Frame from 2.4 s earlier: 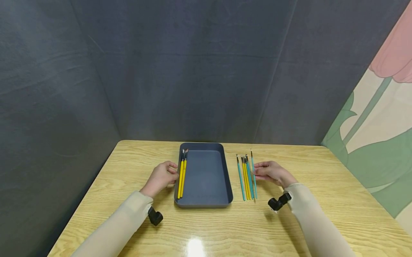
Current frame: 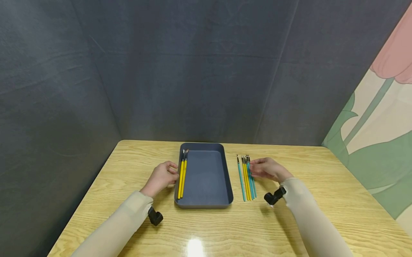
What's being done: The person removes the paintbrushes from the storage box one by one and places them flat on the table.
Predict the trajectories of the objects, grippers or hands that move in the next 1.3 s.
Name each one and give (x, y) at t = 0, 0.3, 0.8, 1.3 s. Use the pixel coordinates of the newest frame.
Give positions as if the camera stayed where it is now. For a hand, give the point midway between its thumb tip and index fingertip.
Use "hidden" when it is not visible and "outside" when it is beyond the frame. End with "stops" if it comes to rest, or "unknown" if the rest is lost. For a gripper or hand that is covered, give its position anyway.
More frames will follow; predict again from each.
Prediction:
right hand: (255, 165) (246, 160) (228, 155) (204, 155)

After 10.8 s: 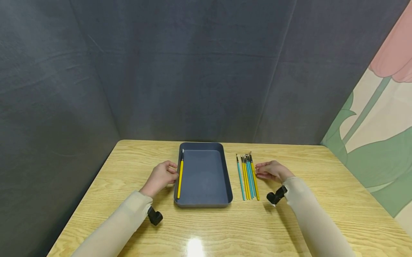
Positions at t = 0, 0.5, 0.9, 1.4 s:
right hand: (260, 168) (254, 159) (239, 155) (220, 152)

